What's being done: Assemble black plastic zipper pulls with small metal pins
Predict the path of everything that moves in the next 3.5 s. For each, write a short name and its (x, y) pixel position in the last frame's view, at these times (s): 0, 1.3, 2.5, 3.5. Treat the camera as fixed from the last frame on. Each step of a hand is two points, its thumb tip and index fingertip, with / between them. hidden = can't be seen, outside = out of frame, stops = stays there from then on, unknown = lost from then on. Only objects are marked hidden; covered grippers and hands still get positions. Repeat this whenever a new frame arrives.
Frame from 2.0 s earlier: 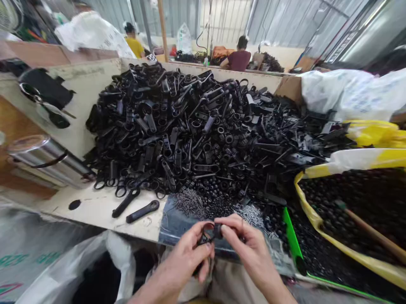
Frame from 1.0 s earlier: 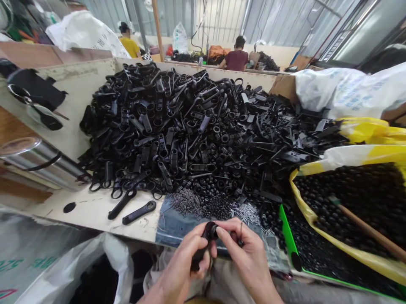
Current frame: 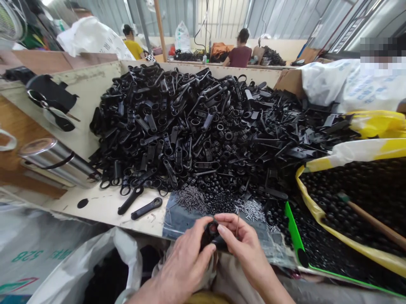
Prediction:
black plastic handle with ring end: (209, 234) (195, 227) (191, 211) (197, 222)
thin metal pick tool: (238, 226) (245, 233) (237, 213) (232, 226)
left hand: (210, 242)/(213, 221) (206, 227)/(203, 232) (206, 210)/(205, 217) (214, 218)/(207, 222)
right hand: (218, 224)/(214, 219) (226, 230)/(221, 224) (217, 207)/(210, 213) (215, 217)/(214, 223)

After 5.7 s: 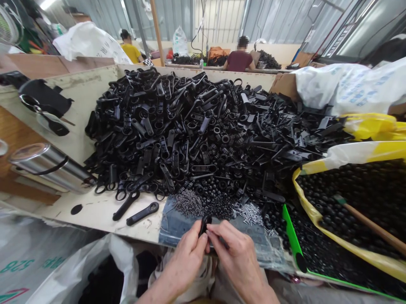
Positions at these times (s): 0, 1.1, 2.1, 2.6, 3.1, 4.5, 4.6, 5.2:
black plastic handle with ring end: hidden (203, 231) (198, 232) (198, 232) (195, 225) hidden hidden hidden
thin metal pick tool: (221, 241) (210, 239) (206, 238) (206, 239) (205, 244) (201, 240) (202, 240) hidden
right hand: (211, 232)/(205, 235) (215, 245)/(210, 252) (207, 241)/(205, 259) (208, 245)/(204, 256) (211, 250)/(200, 257) (215, 257)/(205, 242) (214, 257)/(206, 245) (258, 243)/(244, 243)

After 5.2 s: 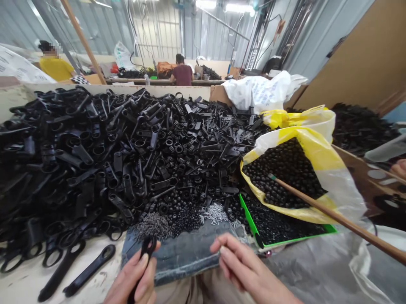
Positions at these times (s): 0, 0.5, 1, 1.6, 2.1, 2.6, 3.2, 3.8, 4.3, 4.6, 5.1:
black plastic handle with ring end: hidden (162, 250) (154, 244) (170, 245) (167, 243) (159, 275) (56, 272) (46, 285) (58, 268) (52, 281) (52, 281)
black plastic handle with ring end: hidden hidden hidden hidden hidden hidden hidden hidden (177, 177) (192, 180) (178, 258)
thin metal pick tool: hidden hidden (220, 157) (203, 240) (200, 246) (164, 233) (125, 219) (78, 226) hidden hidden hidden
flat black plastic cover plate: hidden hidden (208, 164) (179, 247) (172, 245) hidden hidden hidden hidden hidden hidden
right hand: (220, 245)/(211, 251) (208, 184)/(203, 188) (206, 167)/(209, 170) (183, 250)/(180, 247) (180, 247)/(192, 251) (166, 268)/(158, 257) (127, 217)/(127, 222) (92, 224)/(91, 225) (170, 183)/(178, 189) (181, 188)/(185, 180) (174, 245)/(178, 231)

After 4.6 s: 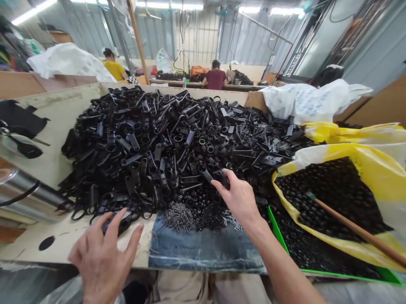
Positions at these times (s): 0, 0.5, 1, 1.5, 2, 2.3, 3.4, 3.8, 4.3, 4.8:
black plastic handle with ring end: (223, 179) (204, 248) (196, 253) (183, 257) (192, 261) (201, 266) (213, 277) (207, 258) (199, 263) (195, 276)
thin metal pick tool: hidden hidden (218, 189) (217, 257) hidden hidden hidden (223, 246) hidden hidden
small round black plastic insert: hidden hidden hidden (216, 243) (219, 246) (210, 252) (215, 274) hidden hidden hidden
left hand: (139, 222)/(128, 210) (197, 228)/(210, 232) (203, 235)/(205, 228) (186, 235)/(195, 235) (203, 249)/(204, 236) (209, 266)/(210, 244) (215, 284)/(219, 261) (200, 266)/(205, 240) (209, 259)/(202, 245) (195, 281)/(197, 268)
right hand: (213, 184)/(216, 178) (200, 235)/(203, 224) (217, 192)/(220, 196) (217, 252)/(214, 248) (215, 251)/(210, 239) (207, 257)/(204, 245) (217, 281)/(204, 256) (207, 255)/(200, 246) (205, 237)/(193, 239) (201, 277)/(196, 252)

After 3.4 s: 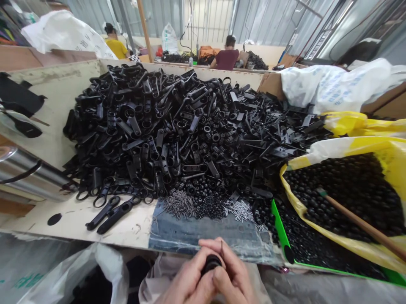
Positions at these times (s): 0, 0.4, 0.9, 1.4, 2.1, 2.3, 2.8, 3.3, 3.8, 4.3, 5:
black plastic handle with ring end: (211, 264) (205, 245) (197, 250) (192, 261) (173, 223) (175, 226) (177, 227) (173, 227) (171, 226) (182, 230) (186, 234)
left hand: (212, 271)/(217, 248) (198, 252)/(204, 228) (207, 247)/(200, 232) (192, 266)/(195, 253) (171, 222)/(175, 224) (172, 224)/(177, 224) (178, 225)/(180, 227) (181, 223)/(181, 229) (180, 222)/(181, 228) (193, 227)/(192, 238) (197, 234)/(195, 246)
right hand: (214, 269)/(203, 243) (205, 243)/(199, 234) (204, 226)/(192, 227) (199, 262)/(194, 239) (205, 215)/(201, 220) (201, 216)/(198, 222) (207, 220)/(202, 224) (203, 216)/(199, 220) (200, 214)/(197, 220) (201, 229)/(199, 236) (203, 233)/(202, 242)

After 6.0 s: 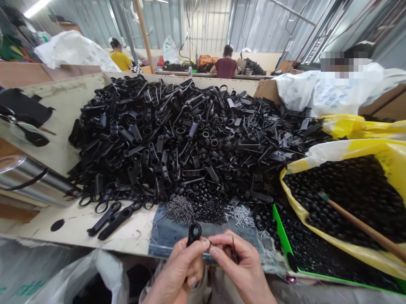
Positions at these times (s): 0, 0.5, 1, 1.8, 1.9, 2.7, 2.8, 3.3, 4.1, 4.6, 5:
black plastic handle with ring end: (193, 237) (199, 252) (200, 243) (198, 238) (198, 238) (194, 237) (193, 236) (192, 234) (190, 229) (183, 225) (190, 228)
thin metal pick tool: (233, 249) (224, 254) (219, 253) (205, 244) (205, 244) hidden hidden hidden (270, 186) hidden hidden
flat black plastic cover plate: (263, 197) (263, 197) (263, 197) (263, 197) (263, 197) (263, 197) (263, 197) (263, 197) (265, 190) (207, 235) (194, 236)
left hand: (209, 238)/(202, 251) (208, 264)/(208, 243) (200, 254)/(197, 234) (197, 244)/(195, 231) (198, 244)/(196, 231) (199, 240)/(196, 233) (201, 241)/(197, 235) unknown
right hand: (211, 246)/(208, 244) (210, 248)/(205, 244) (209, 245)/(202, 245) (212, 252)/(202, 251) (213, 253)/(201, 251) (206, 250)/(197, 243) (202, 250)/(195, 242) (247, 250)/(238, 250) (272, 194)/(275, 194) (213, 245)/(206, 232) (196, 243)/(193, 226)

